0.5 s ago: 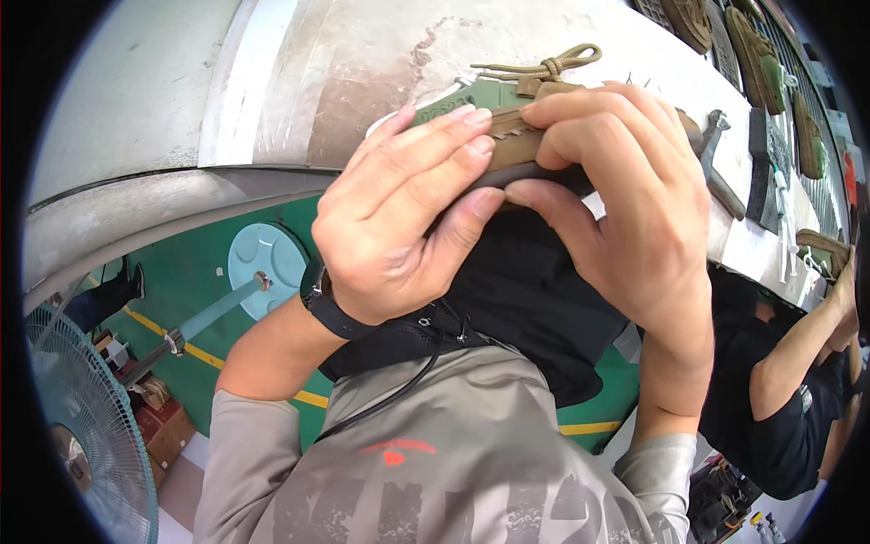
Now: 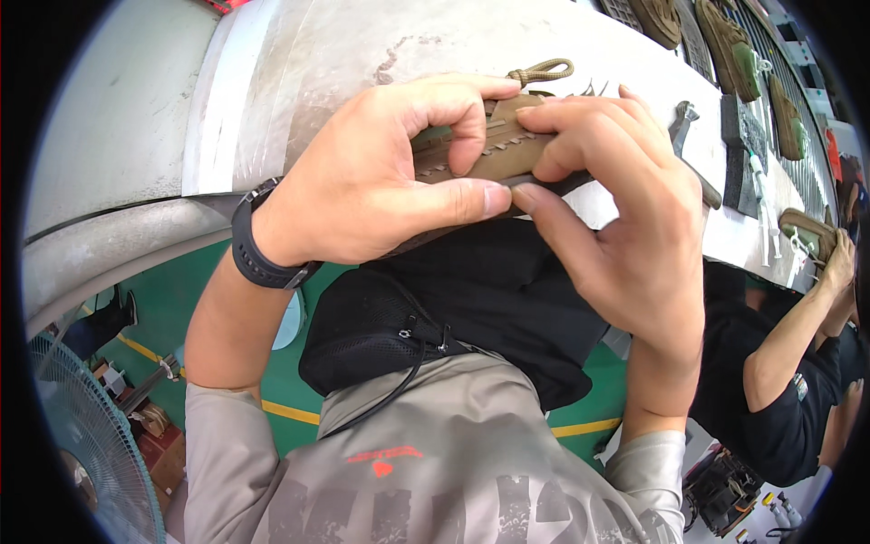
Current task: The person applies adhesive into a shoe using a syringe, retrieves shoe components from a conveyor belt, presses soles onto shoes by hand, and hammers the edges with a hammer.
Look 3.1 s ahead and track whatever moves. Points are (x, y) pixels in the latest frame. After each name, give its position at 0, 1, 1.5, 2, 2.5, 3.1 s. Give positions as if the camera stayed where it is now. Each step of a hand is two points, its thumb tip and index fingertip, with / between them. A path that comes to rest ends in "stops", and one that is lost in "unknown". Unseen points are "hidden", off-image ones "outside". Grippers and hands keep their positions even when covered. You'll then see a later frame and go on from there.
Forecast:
brown suede moccasin shoe with dark sole: (498, 152) (566, 128) (562, 131) (562, 130) (567, 132) (564, 122)
left hand: (493, 195)/(439, 164) (538, 206)/(554, 82) (535, 200)/(550, 79) (534, 199)/(549, 78) (524, 206)/(550, 80) (535, 192)/(554, 89)
right hand: (548, 193)/(566, 163) (627, 71)/(638, 42) (611, 88)/(641, 46) (598, 102)/(645, 58) (592, 124)/(653, 67) (538, 117)/(602, 63)

